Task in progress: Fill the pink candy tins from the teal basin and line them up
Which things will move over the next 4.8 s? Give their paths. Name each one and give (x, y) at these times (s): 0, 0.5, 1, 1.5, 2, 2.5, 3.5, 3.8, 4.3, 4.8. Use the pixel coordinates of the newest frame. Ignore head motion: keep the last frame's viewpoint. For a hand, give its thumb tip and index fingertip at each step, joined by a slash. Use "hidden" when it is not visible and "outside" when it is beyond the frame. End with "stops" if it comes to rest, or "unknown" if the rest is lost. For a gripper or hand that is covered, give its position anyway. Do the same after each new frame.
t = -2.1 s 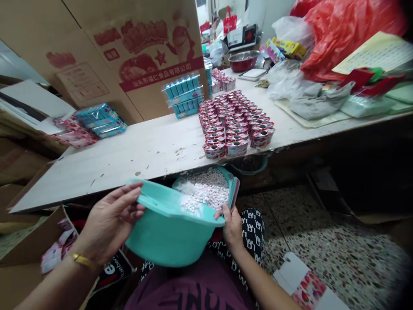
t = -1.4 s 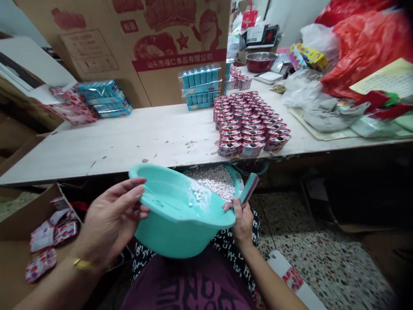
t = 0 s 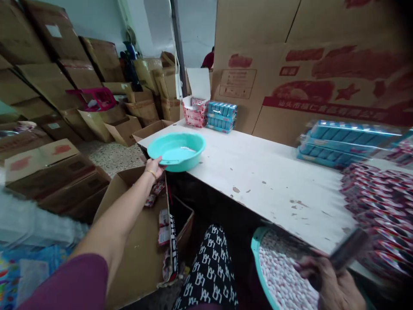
teal plastic basin: (176, 152) (177, 139) stops
narrow metal scoop: (342, 255) (343, 290) outside (320, 285) (340, 286) (331, 300) (334, 280) (348, 293) (335, 290) (345, 302)
pink candy tin: hidden hidden (185, 211) (287, 258) (298, 262) (284, 251) (289, 256) (287, 254) (287, 256) (293, 256)
left hand: (165, 155)/(162, 152) (173, 204)/(169, 202) (188, 219)/(185, 209) (290, 270)/(289, 254) (298, 269)/(307, 263) (291, 264)/(285, 247) (291, 265)/(294, 254) (290, 264)/(288, 250) (288, 264)/(289, 252) (294, 268)/(293, 253)

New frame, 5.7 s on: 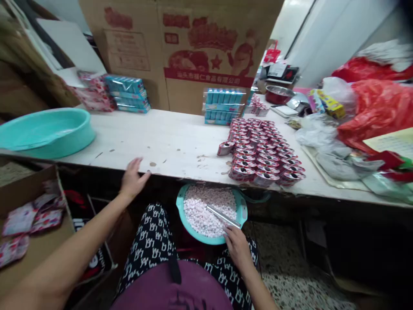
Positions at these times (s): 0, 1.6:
left hand: (151, 170)/(144, 156) outside
right hand: (227, 234)/(222, 229) (213, 186)/(203, 181)

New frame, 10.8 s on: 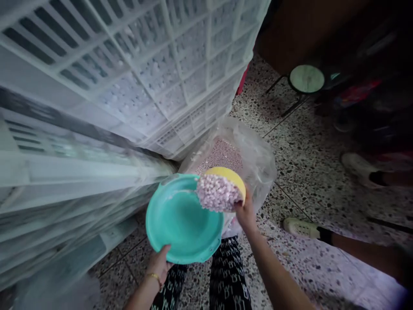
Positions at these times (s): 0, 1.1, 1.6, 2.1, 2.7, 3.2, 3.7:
teal plastic basin: (184, 219) hidden hidden hidden (170, 226) (165, 229) (169, 229)
yellow plastic bowl: (223, 189) (230, 167) (212, 189) (202, 189) (201, 207) (181, 214) hidden
right hand: (233, 205)/(239, 186) (231, 171)/(228, 164) (217, 195)/(218, 185) (210, 197)/(209, 192) (215, 220)/(221, 203) (199, 220)/(199, 207) unknown

